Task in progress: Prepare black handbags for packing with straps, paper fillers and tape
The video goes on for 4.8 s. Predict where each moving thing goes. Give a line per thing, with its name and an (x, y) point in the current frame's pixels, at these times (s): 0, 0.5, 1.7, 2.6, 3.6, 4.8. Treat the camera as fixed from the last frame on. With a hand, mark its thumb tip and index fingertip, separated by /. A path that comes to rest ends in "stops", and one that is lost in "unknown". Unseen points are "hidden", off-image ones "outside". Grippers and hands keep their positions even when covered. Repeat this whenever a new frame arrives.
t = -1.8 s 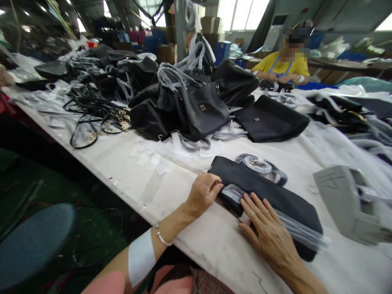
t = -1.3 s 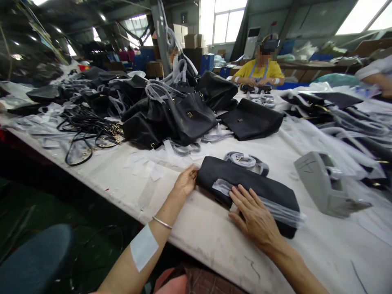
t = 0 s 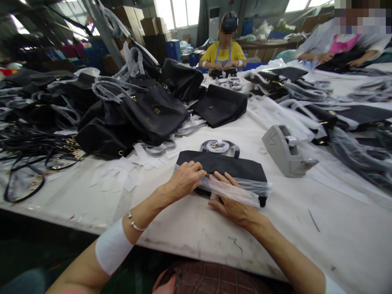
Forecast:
translucent white paper strip: (232, 193) (235, 201) (230, 175) (230, 182) (223, 180) (220, 178)
left hand: (201, 183)/(205, 175) (204, 178)/(202, 181) (209, 180)/(208, 182) (211, 178)/(209, 178) (202, 169)/(200, 173) (240, 205)/(248, 187)
right hand: (212, 200)/(208, 181) (212, 201)/(206, 183) (220, 182)/(225, 181) (252, 183)/(260, 195) (253, 181)/(262, 193) (262, 182)/(269, 192)

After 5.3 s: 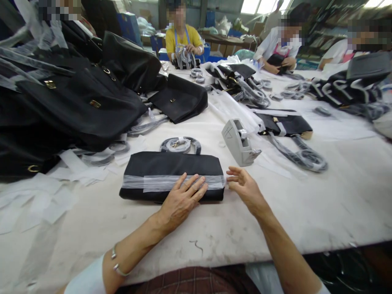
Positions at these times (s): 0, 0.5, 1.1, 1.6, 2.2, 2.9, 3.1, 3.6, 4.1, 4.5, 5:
piece of clear tape: hidden hidden (255, 141) (252, 172) (214, 178) hidden hidden hidden hidden hidden hidden
piece of clear tape: hidden hidden hidden hidden hidden hidden hidden (259, 139) (254, 174) (214, 183) (224, 183)
right hand: (230, 179)/(232, 168) (253, 141)/(252, 147) (259, 139)/(259, 142) (252, 170)/(254, 175) (214, 177)/(228, 176) (233, 169)/(238, 169) (261, 145)/(263, 147) (262, 139)/(264, 141) (252, 171)/(255, 175) (216, 183)/(222, 184) (227, 183)/(232, 180)

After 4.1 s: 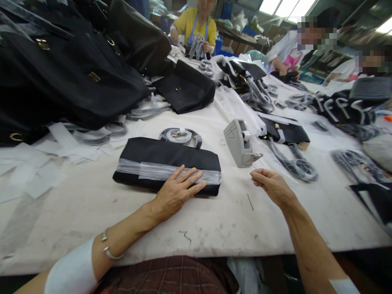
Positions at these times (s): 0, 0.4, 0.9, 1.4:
piece of clear tape: (251, 174) (210, 178) (220, 179) (220, 176)
right hand: (250, 172)/(251, 176) (212, 178)/(218, 180) (222, 180)/(228, 177) (222, 175)/(221, 171)

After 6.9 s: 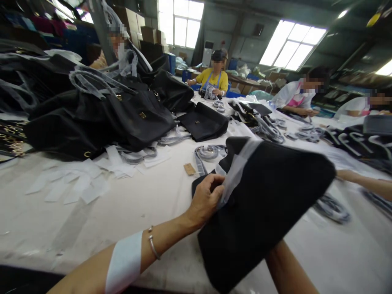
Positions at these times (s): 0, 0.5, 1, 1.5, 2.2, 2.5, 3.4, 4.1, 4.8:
black handbag: (260, 208) (205, 217) (202, 220) (198, 210) (200, 201) (201, 201) (196, 205) (196, 199) (195, 196)
translucent white paper strip: (236, 173) hidden hidden hidden hidden hidden (200, 214) (198, 206) (197, 202)

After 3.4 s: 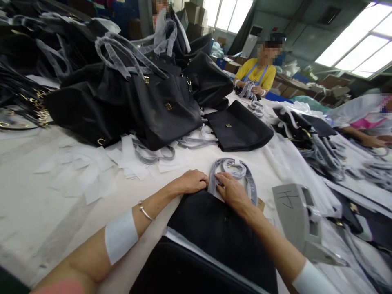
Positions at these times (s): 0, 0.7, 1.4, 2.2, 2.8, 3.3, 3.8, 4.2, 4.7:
black handbag: (211, 245) (216, 246) (216, 241) (217, 241) (217, 236) stops
translucent white paper strip: (214, 262) (218, 261) (218, 256) (218, 257) (218, 251) (219, 250) (219, 255) (218, 250) (219, 249)
left hand: (204, 185)/(207, 190) (213, 187)/(210, 189) (213, 184)/(209, 185) (212, 185)/(209, 186) (211, 184)/(207, 184) (215, 188)/(217, 186) (214, 188)/(211, 187) (216, 189)/(210, 188) (217, 188)/(211, 188)
right hand: (220, 185)/(214, 176) (224, 191)/(224, 191) (218, 182)/(219, 183) (232, 184)/(233, 183) (227, 186)/(228, 185) (226, 180)/(227, 186) (234, 187)/(235, 188) (224, 183)/(224, 183) (216, 192)/(218, 193)

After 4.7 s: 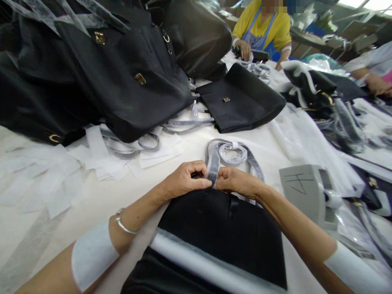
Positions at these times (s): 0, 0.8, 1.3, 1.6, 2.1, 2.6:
black handbag: (216, 247) (219, 261) (218, 269) outside (222, 275) (221, 248)
translucent white paper strip: (216, 265) (221, 271) (220, 272) (223, 276) hidden hidden
left hand: (212, 184)/(205, 183) (205, 182)/(207, 176) (208, 181)/(208, 179) (200, 213)/(203, 203) (183, 254)/(179, 240) outside/(313, 292)
right hand: (211, 188)/(214, 187) (252, 197)/(243, 179) outside/(281, 289) outside/(293, 290) outside/(292, 284) (290, 293)/(282, 281)

